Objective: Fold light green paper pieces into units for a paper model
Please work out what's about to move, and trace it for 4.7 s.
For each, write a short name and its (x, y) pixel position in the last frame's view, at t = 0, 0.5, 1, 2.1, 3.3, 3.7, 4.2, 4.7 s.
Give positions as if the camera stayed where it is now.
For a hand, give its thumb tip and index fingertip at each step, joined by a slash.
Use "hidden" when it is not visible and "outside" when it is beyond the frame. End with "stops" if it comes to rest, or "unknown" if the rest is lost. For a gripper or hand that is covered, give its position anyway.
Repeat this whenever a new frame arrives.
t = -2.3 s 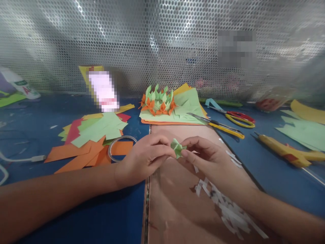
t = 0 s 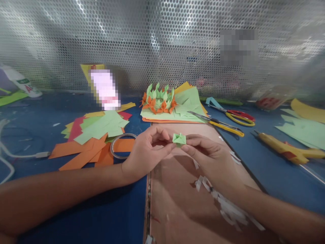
small light green origami flower: (179, 140) (179, 144) (180, 145) (179, 142) (179, 146) stops
left hand: (175, 145)/(166, 141) (171, 147)/(168, 151) (174, 147)/(181, 143) (177, 144)/(172, 147) (178, 145)/(174, 146) (177, 147)/(176, 146) (175, 147)/(172, 139) (175, 147)/(178, 142)
right hand: (182, 144)/(182, 146) (180, 144)/(180, 152) (182, 144)/(180, 149) (181, 150)/(185, 150) (188, 146)/(184, 142) (187, 148)/(183, 142) (186, 146)/(183, 148) (182, 146)/(188, 152)

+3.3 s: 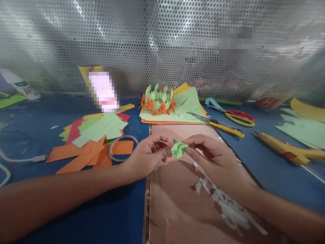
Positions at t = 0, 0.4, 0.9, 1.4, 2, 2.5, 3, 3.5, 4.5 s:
small light green origami flower: (178, 148) (178, 149) (177, 145) (178, 147) (181, 155) stops
left hand: (177, 148)/(172, 148) (176, 149)/(175, 148) (174, 149)/(171, 141) (174, 149)/(177, 144) (173, 155)/(184, 155) (175, 154)/(180, 147) (180, 161)/(185, 151) (174, 157)/(185, 155) (181, 160)/(177, 158)
right hand: (187, 148)/(183, 144) (186, 151)/(182, 144) (185, 148)/(183, 150) (181, 148)/(187, 154) (180, 155)/(188, 164) (187, 156)/(189, 163) (188, 154)/(188, 160) (179, 156)/(195, 170) (186, 157)/(186, 163)

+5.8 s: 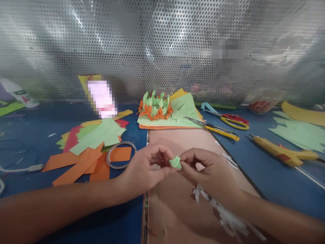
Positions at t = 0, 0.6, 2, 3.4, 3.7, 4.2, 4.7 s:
small light green origami flower: (176, 163) (177, 161) (175, 162) hidden (171, 154) (172, 156) (163, 143)
left hand: (178, 171)/(172, 162) (173, 163)/(174, 166) (176, 168)/(170, 157) (168, 175)/(180, 174) (169, 157)/(171, 152) (173, 164)/(173, 152) (163, 149)/(165, 139)
right hand: (183, 162)/(181, 166) (181, 163)/(180, 166) (181, 164)/(184, 169) (176, 168)/(192, 175) (174, 159)/(182, 167) (173, 160)/(179, 157) (180, 147)/(180, 147)

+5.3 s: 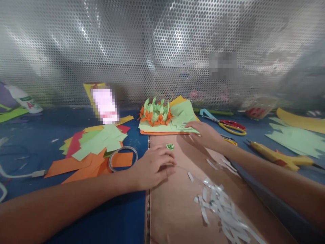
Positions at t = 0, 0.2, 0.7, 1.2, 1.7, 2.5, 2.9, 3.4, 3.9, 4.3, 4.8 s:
bunch of folded light green paper triangles: (181, 119) (181, 119) (181, 120) (183, 117) (187, 112) (186, 154) stops
left hand: (174, 168)/(177, 166) (181, 177)/(178, 161) (179, 173)/(176, 157) (177, 170)/(174, 157) (175, 170)/(173, 157) (172, 166)/(175, 168) (172, 167)/(176, 165) (170, 167)/(177, 164) (170, 167)/(177, 165) (170, 168)/(177, 165) (167, 164)/(176, 162)
right hand: (191, 132)/(185, 128) (184, 124)/(180, 119) (184, 119)/(183, 115) (182, 118)/(182, 116) (189, 108)/(190, 107) (186, 123)/(186, 122) (201, 134)/(192, 123) (198, 124)/(198, 116) unknown

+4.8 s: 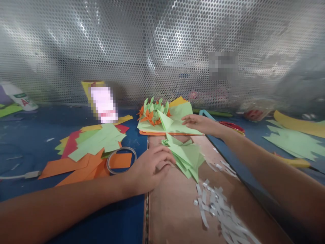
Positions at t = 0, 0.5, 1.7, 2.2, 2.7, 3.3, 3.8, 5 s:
creased light green paper square: (174, 125) (168, 127) (166, 152) (170, 154) (171, 158) (175, 161) (176, 159) (177, 165)
left hand: (167, 166)/(176, 165) (178, 187)/(179, 171) (171, 157)/(165, 147) (166, 153)/(165, 145) (168, 155)/(165, 143) (171, 167)/(179, 158) (174, 166)/(171, 150) (171, 156)/(166, 157)
right hand: (186, 126)/(180, 121) (168, 125)/(168, 119) (178, 165)/(183, 159) (187, 153)/(191, 146) (187, 164)/(172, 161) (178, 168)/(181, 168) (176, 168)/(183, 169) (173, 166)/(175, 171)

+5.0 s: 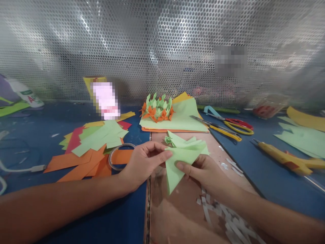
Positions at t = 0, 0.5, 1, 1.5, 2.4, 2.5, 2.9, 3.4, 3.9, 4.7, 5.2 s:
creased light green paper square: (180, 163) (181, 165) (181, 164) (176, 154) (173, 147) (173, 146) (173, 147) (171, 150) (175, 159) (180, 177) (178, 181)
left hand: (173, 153)/(168, 154) (173, 156)/(164, 155) (173, 156)/(164, 156) (167, 146)/(159, 150) (161, 142)/(158, 147) (162, 142)/(158, 146) (165, 149)/(171, 155) (163, 150)/(170, 140) (166, 156)/(176, 144) (172, 171)/(185, 153) (171, 176)/(173, 161)
right hand: (176, 164)/(178, 169) (178, 162)/(181, 169) (177, 161)/(178, 167) (173, 167)/(181, 178) (175, 162)/(178, 179) (177, 160)/(181, 178) (179, 159)/(188, 180) (180, 159)/(191, 178) (181, 160)/(193, 180) (182, 157)/(190, 173) (183, 155)/(192, 171)

